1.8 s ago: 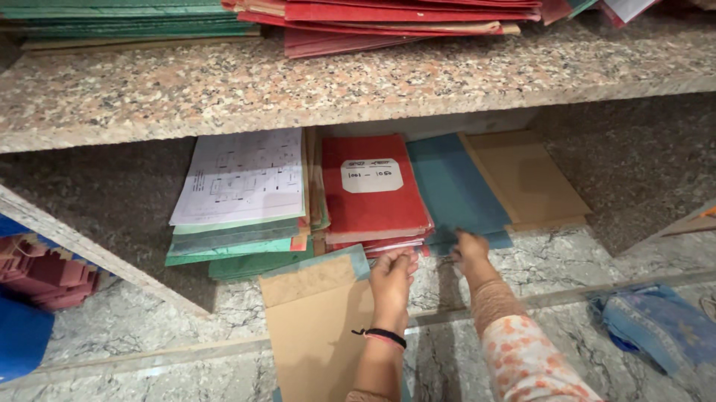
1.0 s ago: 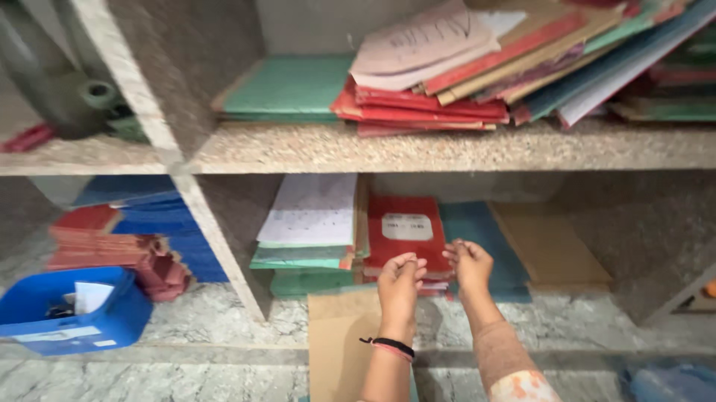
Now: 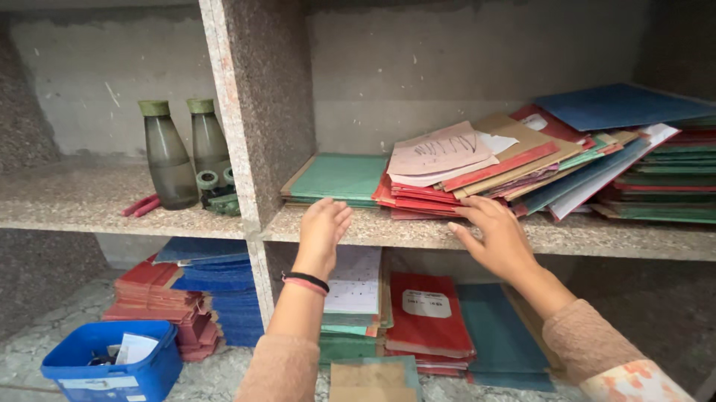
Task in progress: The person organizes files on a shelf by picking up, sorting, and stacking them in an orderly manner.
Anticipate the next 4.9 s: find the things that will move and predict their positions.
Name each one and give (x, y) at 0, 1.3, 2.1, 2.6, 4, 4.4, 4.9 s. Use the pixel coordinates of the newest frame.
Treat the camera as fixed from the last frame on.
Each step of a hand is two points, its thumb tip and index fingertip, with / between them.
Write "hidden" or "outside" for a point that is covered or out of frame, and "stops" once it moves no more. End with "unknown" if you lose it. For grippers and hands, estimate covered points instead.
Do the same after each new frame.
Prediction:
plain green folders with tan spine: (339, 176) (334, 178) (327, 175) (328, 184) (305, 236) (263, 235) (413, 286)
marbled green folder with red corners: hidden hidden (332, 199) (333, 216) (300, 302) (257, 378) outside
left hand: (336, 202)/(337, 197) (347, 188)/(353, 205) (351, 201)/(348, 214) (346, 206)/(356, 222) (331, 290)/(320, 286) (240, 338)/(220, 294) (315, 369)/(319, 321)
right hand: (453, 228)/(457, 209) (441, 241)/(444, 210) (442, 241)/(443, 210) (446, 246)/(446, 214) (443, 242)/(443, 215) (485, 182)/(463, 182) (503, 237)/(492, 236)

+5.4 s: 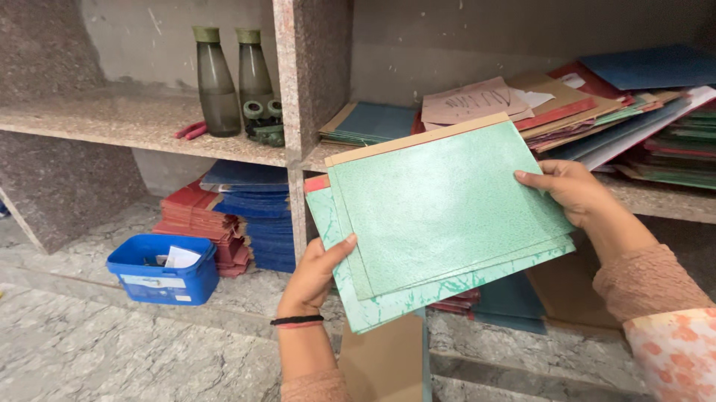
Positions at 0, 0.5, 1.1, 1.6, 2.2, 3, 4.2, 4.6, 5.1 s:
plain green folders with tan spine: (447, 203) (425, 197) (452, 212) (495, 239) (527, 233) (511, 228) (491, 222) stops
marbled green folder with red corners: (414, 298) (393, 300) (423, 320) (419, 333) (422, 325) (419, 347) (430, 326) (443, 304) (486, 282)
left hand: (352, 239)/(361, 227) (325, 234)/(337, 222) (350, 271)/(361, 277) (387, 313)/(387, 320) (388, 316)/(386, 324) (368, 336)/(359, 347) (380, 308)/(373, 327) (374, 289)/(380, 299) (398, 299)/(403, 300)
right hand: (519, 176)/(517, 178) (506, 167)/(510, 164) (501, 170)/(495, 164) (524, 249)/(523, 245) (595, 254)/(593, 254) (549, 312)/(551, 316) (515, 279)/(517, 288) (512, 276)/(506, 287) (534, 253)/(528, 258)

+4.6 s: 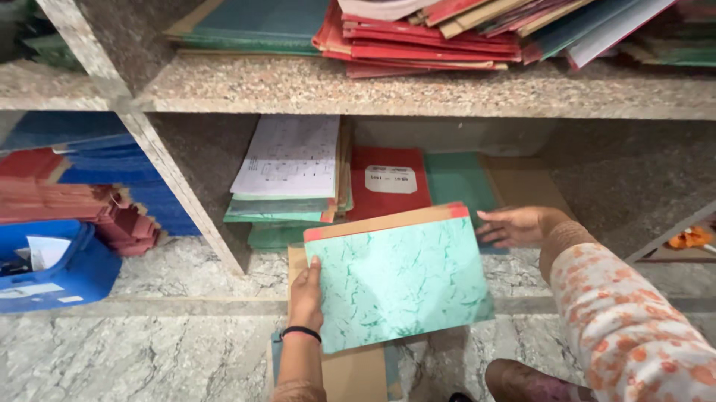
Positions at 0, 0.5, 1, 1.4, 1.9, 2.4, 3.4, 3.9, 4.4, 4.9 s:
marbled green folder with red corners: (397, 279) (453, 241) (523, 198) (480, 199) (467, 185) (467, 189) (452, 188) stops
tan cardboard sheet: (352, 371) (352, 371) (352, 371) (352, 371) (352, 371) (352, 371) (352, 371) (323, 349) (329, 338) (320, 320)
torn blue-grey folder cover: (296, 255) (296, 255) (296, 255) (296, 255) (296, 255) (296, 255) (296, 255) (296, 255) (306, 269) (335, 246)
left hand: (315, 258)/(327, 265) (349, 261)/(355, 260) (343, 263)/(352, 262) (344, 267)/(353, 266) (334, 269)/(342, 270) (326, 271)/(336, 271) (317, 290)/(296, 306) (313, 319)/(290, 327) (320, 294)/(321, 297) (310, 304)/(304, 304)
right hand: (483, 214)/(476, 224) (509, 183)/(501, 187) (578, 206)/(571, 208) (516, 232)/(513, 237) (482, 215)/(482, 222) (485, 208)/(495, 226) (471, 188)/(469, 199) (452, 194)/(453, 197) (418, 204)/(415, 204) (419, 213)/(420, 211)

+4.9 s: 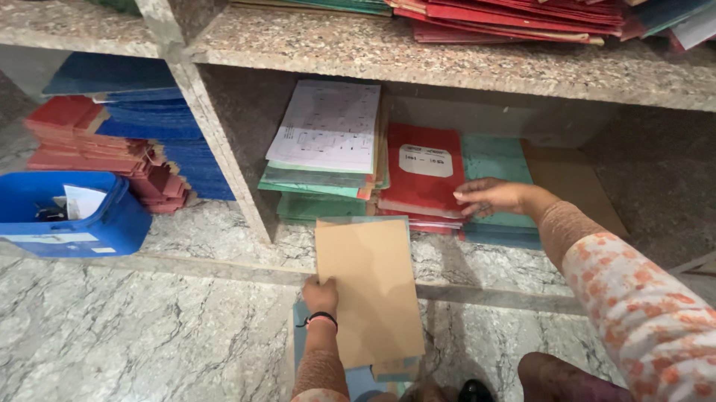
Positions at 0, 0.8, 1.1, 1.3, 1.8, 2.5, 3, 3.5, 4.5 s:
tan cardboard sheet: (369, 293) (417, 260) hidden hidden hidden hidden hidden (398, 273) (407, 275)
torn blue-grey folder cover: (364, 221) (437, 195) (463, 208) (455, 237) (450, 237) (450, 271) (461, 211) (457, 208) (456, 183)
left hand: (332, 277)/(325, 276) (413, 244)/(403, 241) (459, 247)/(456, 241) (478, 269)/(480, 250) (496, 285)/(490, 262) (401, 272)/(364, 251) (337, 244)/(339, 242) (343, 250)/(360, 246) (317, 229)/(338, 225)
right hand: (458, 195)/(456, 193) (467, 173)/(469, 205) (477, 157)/(465, 195) (494, 184)/(490, 188) (490, 199)/(482, 200) (466, 227)/(456, 227) (529, 165)/(515, 159) (546, 155)/(529, 146) (545, 138)/(537, 136)

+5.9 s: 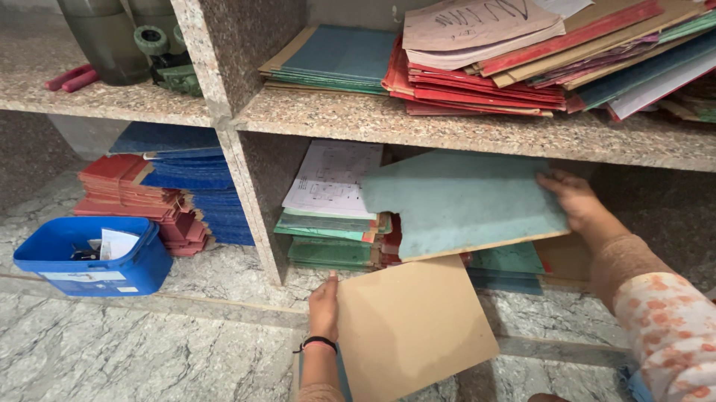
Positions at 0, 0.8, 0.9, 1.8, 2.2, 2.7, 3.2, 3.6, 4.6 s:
tan cardboard sheet: (414, 324) (421, 284) (419, 272) (413, 285) (413, 289) (430, 286) (425, 287) (400, 275) (352, 216)
torn blue-grey folder cover: (468, 204) (474, 194) (497, 199) (493, 228) (490, 240) (506, 232) (495, 226) (454, 205) (345, 158)
left hand: (332, 274)/(345, 284) (318, 262)/(333, 267) (313, 261)/(330, 265) (308, 278)/(322, 295) (309, 278)/(319, 296) (341, 271)/(347, 268) (337, 272)/(344, 270) (316, 270)/(322, 269) (301, 250)/(306, 246)
right hand: (540, 177)/(537, 173) (536, 181)/(529, 178) (522, 191)/(515, 191) (461, 221)/(454, 218) (456, 234)/(452, 222) (477, 226)/(473, 216) (467, 204)/(470, 208) (459, 207)/(462, 205) (399, 239)/(395, 233)

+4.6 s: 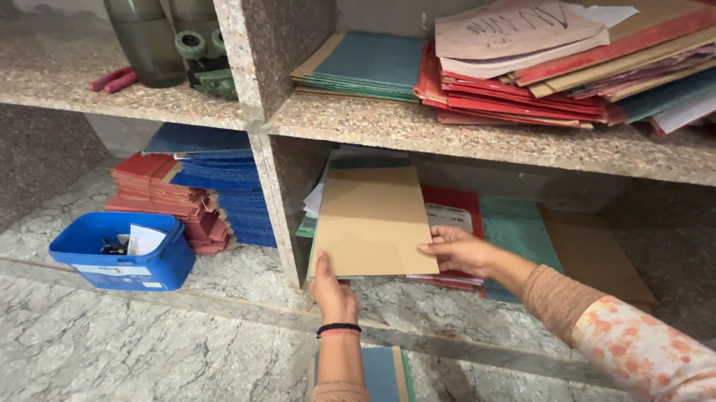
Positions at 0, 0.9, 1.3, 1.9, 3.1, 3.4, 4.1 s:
tan cardboard sheet: (375, 221) (369, 203) (366, 208) (368, 194) (359, 190) stops
torn blue-grey folder cover: (369, 162) (337, 247) (326, 247) (332, 234) (321, 225) stops
left hand: (322, 254)/(327, 249) (352, 248)/(346, 243) (337, 251)/(335, 247) (337, 245)/(316, 237) (351, 241)/(335, 236) (355, 246)/(344, 239) (364, 255)/(359, 249)
right hand: (423, 246)/(418, 240) (413, 230)/(410, 224) (404, 242)/(404, 236) (405, 224)/(407, 219) (377, 249)/(390, 224) (377, 247)/(388, 218) (376, 246)/(386, 219)

